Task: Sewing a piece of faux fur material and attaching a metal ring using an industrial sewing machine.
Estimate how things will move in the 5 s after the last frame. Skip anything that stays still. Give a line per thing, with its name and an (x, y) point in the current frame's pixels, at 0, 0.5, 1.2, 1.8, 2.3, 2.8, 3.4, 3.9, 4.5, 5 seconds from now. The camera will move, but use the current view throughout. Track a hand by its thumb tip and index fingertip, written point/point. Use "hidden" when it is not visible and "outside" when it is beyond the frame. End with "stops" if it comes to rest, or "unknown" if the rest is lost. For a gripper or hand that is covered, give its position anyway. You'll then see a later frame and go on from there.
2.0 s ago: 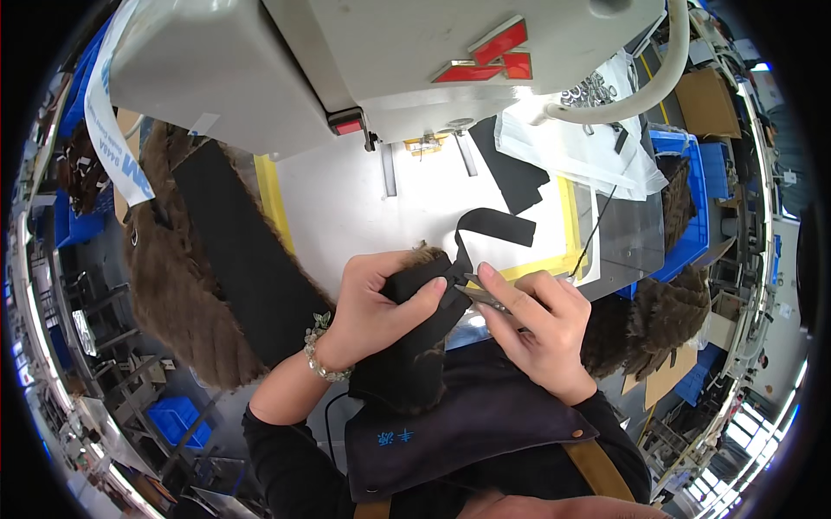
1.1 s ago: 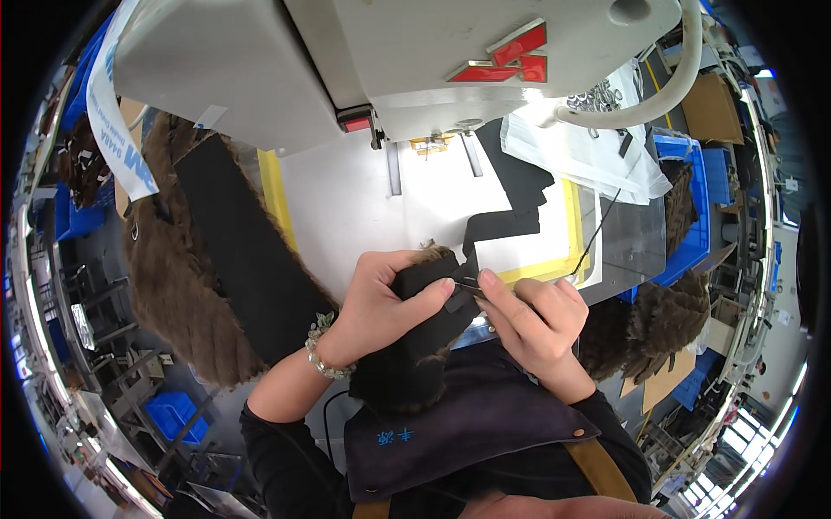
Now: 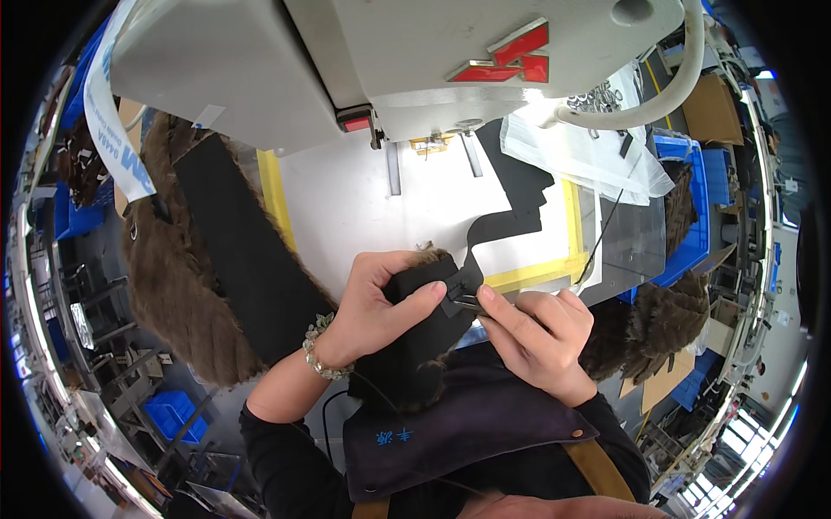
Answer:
thread snips with black cord: (490, 309) (493, 305) (496, 304) (507, 302) (504, 302) (501, 299) (507, 304) (507, 307) (500, 299) (499, 297)
right hand: (490, 317)/(485, 289) (496, 313)/(494, 282) (493, 312)/(492, 275) (501, 307)/(500, 268) (501, 297)/(501, 266) (504, 293)/(501, 274) (486, 307)/(499, 274) (490, 312)/(499, 281) (498, 300)/(498, 270) (503, 292)/(519, 265)

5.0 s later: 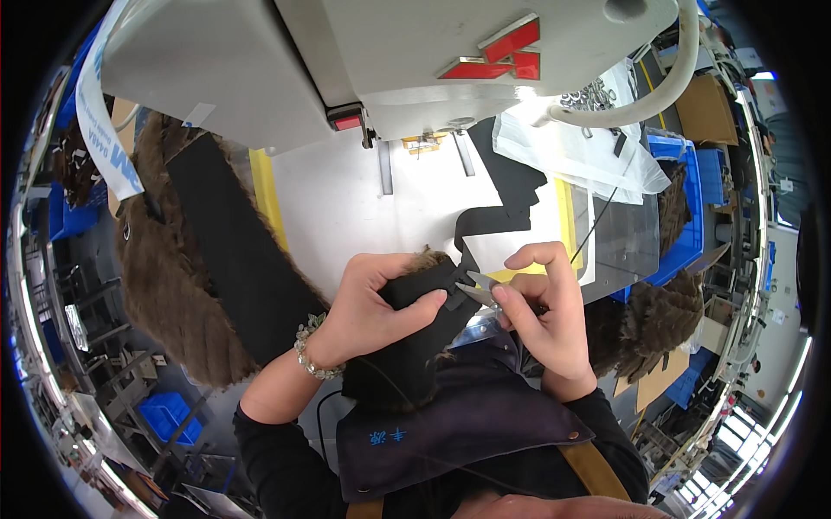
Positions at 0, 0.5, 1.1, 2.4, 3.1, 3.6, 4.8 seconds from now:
thread snips with black cord: (492, 296) (492, 296) (552, 208) stops
black-handled thread snips: hidden hidden hidden hidden (552, 360) (489, 296) (492, 302)
left hand: (440, 296)/(436, 288) (437, 298)/(434, 288) (429, 292)/(429, 273) (429, 288)/(431, 270) (437, 287)/(437, 274) (440, 294)/(442, 279) (442, 299)/(444, 283)
right hand: (496, 292)/(512, 264) (494, 291)/(513, 262) (573, 262)/(576, 253) (497, 356)/(496, 355) (547, 373)/(538, 364) (489, 312)/(490, 264) (492, 315)/(497, 276)

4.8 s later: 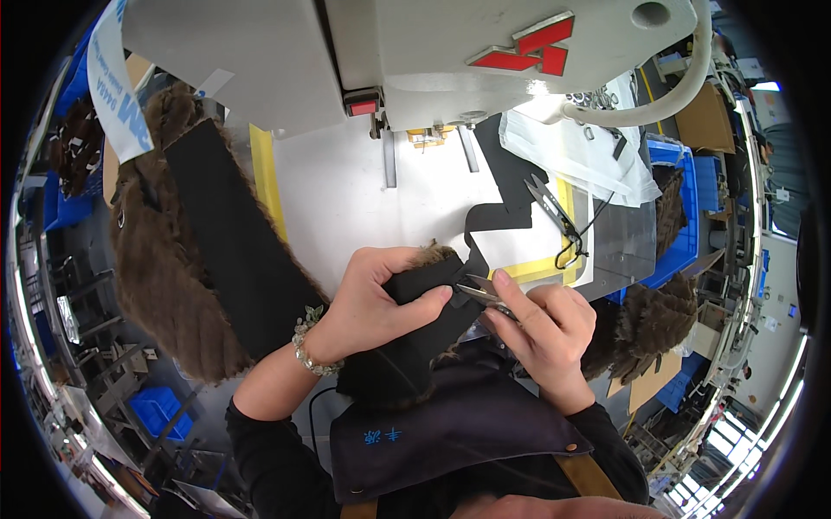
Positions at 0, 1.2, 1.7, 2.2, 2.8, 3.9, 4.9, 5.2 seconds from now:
right hand: (493, 312)/(500, 272) (497, 310)/(503, 272) (499, 313)/(502, 276) (497, 313)/(500, 276) (496, 307)/(501, 277) (483, 291)/(490, 265) stops

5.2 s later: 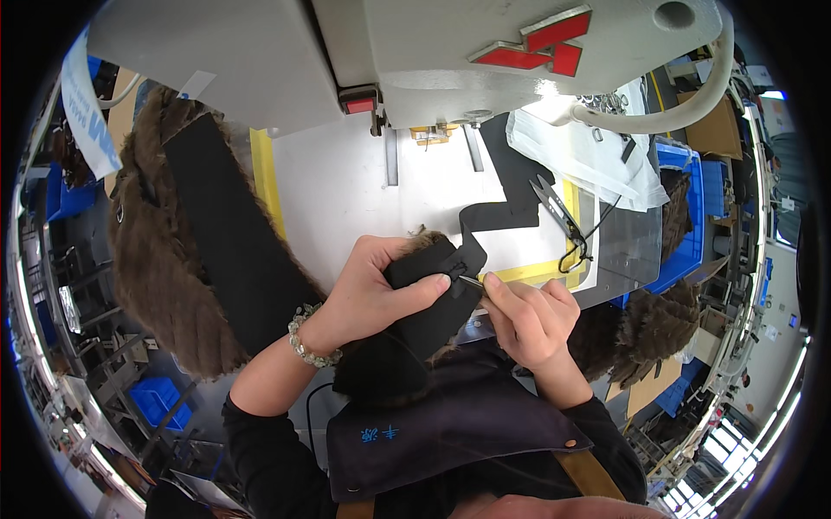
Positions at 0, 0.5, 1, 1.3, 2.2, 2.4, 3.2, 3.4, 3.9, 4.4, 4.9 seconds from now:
black-handled thread snips: (486, 288) (500, 302) (496, 299) (503, 297) (506, 296) (505, 299) (500, 300) (498, 300) (497, 304) (500, 304) (491, 305)
left hand: (443, 282)/(445, 276) (445, 291)/(446, 280) (445, 298)/(448, 282) (445, 298)/(447, 282) (445, 301)/(448, 285) (447, 310)/(453, 293) (448, 315)/(455, 303) (449, 316)/(454, 301) (448, 315)/(452, 302) stops
right hand: (486, 291)/(488, 272) (496, 305)/(504, 280) (496, 305)/(501, 275) (502, 299)/(507, 270) (512, 299)/(514, 268) (516, 300)/(510, 273) (508, 300)/(503, 285) (504, 301)/(500, 284) (507, 307)/(504, 293) (510, 304)/(502, 290) (505, 309)/(498, 289)

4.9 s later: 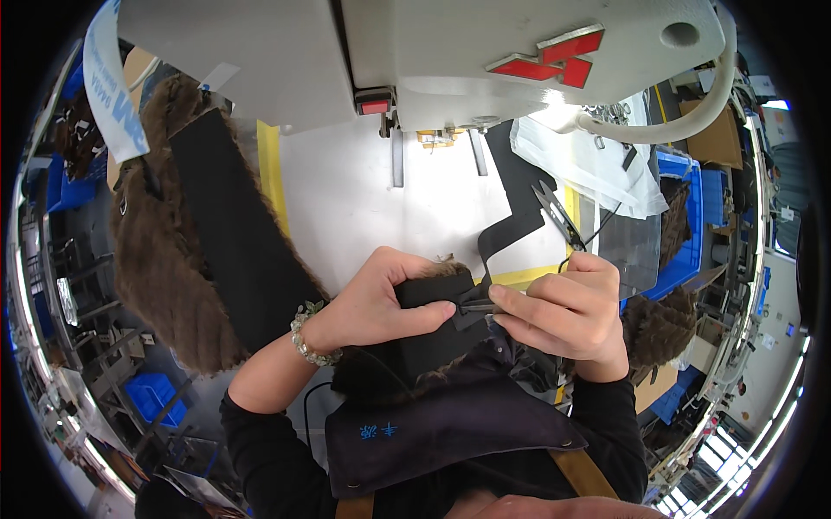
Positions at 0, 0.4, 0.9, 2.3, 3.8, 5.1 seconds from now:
left hand: (448, 310)/(457, 299) (449, 311)/(456, 298) (450, 310)/(457, 299) (454, 299)/(458, 301) stops

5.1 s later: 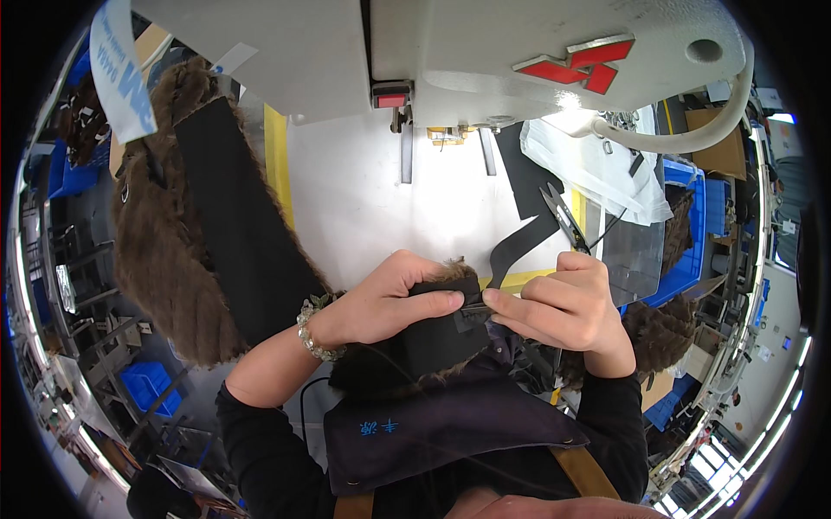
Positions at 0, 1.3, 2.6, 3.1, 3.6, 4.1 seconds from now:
black-handled thread snips: (490, 308) (517, 303) (472, 368) (454, 371) (439, 368) (445, 370)
left hand: (463, 295)/(461, 306) (460, 306)/(461, 305) (460, 272)/(453, 286) (458, 305)/(438, 292) (449, 274)/(421, 273) (448, 265)/(427, 273)
right hand: (512, 307)/(493, 294) (525, 310)/(522, 286) (496, 335)/(478, 304) (485, 332)/(464, 313) (471, 319)/(465, 314) (473, 324)/(458, 307)

